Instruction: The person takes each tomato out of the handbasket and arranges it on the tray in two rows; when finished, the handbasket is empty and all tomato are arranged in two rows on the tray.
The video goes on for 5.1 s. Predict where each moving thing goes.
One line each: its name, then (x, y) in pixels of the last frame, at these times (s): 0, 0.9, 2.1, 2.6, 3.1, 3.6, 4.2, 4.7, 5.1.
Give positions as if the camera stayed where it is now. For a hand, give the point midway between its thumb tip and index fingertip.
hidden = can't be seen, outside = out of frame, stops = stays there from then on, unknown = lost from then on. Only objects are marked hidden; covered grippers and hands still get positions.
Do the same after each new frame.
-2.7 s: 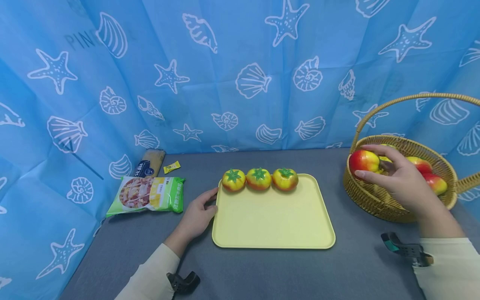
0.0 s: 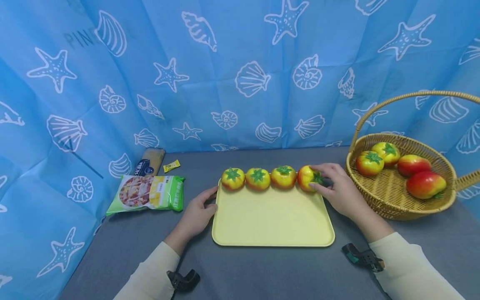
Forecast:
right hand: (315, 177) (320, 166) (385, 141) (402, 138) (399, 125) (375, 150) (365, 163) (364, 156) (364, 151)

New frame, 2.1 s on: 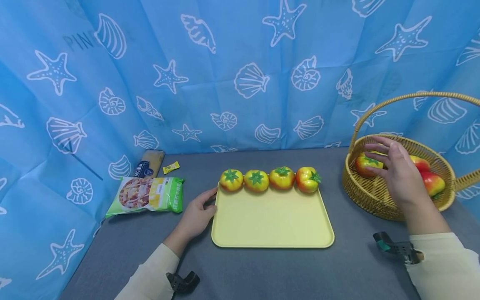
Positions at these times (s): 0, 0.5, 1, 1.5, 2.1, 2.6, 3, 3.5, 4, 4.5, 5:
red and yellow tomato: (368, 165) (368, 165) (368, 165) (368, 165) (367, 169) (366, 161) (366, 157) (354, 155) (322, 167) (292, 183) (263, 198)
right hand: (383, 141) (400, 139) (397, 125) (374, 151) (364, 164) (363, 157) (363, 151) (350, 151) (322, 165) (293, 183) (263, 198)

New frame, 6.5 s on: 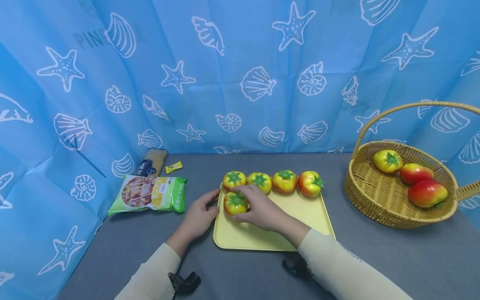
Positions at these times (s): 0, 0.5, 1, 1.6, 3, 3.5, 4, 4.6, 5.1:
right hand: (236, 204) (234, 201) (239, 195) (257, 180) (326, 152) (363, 143) (394, 131) (396, 118) (393, 122)

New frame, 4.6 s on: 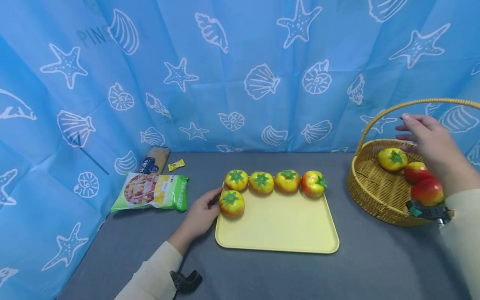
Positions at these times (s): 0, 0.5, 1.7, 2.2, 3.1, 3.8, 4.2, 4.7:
mostly yellow tomato: (392, 159) (392, 159) (374, 163) (374, 165) (376, 152) (378, 152) (376, 158) (359, 165)
right hand: (404, 118) (400, 122) (378, 151) (373, 161) (377, 146) (376, 146) (372, 154) (362, 162)

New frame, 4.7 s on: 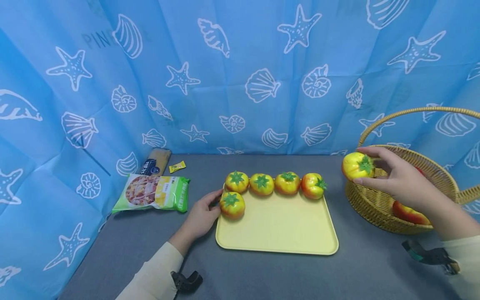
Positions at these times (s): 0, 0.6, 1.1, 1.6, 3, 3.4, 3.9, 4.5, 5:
mostly yellow tomato: (358, 167) (318, 188) (292, 202) (269, 211) (259, 205) stops
right hand: (360, 164) (322, 185) (293, 201) (270, 211) (264, 205) (264, 205) (266, 204) (278, 199) (299, 190)

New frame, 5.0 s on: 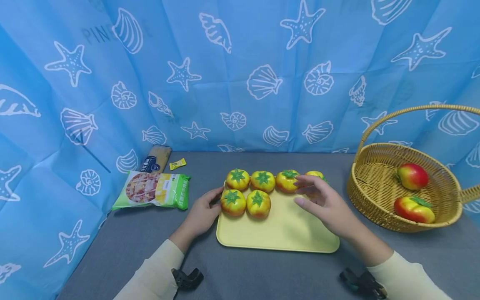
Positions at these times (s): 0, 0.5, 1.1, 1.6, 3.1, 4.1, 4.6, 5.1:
red and yellow tomato: (414, 210) (414, 210) (414, 210) (414, 210) (414, 210) (387, 201) (390, 195) (393, 184)
right hand: (301, 188) (322, 180) (357, 165) (392, 155) (407, 170) (383, 197) (384, 189) (391, 179)

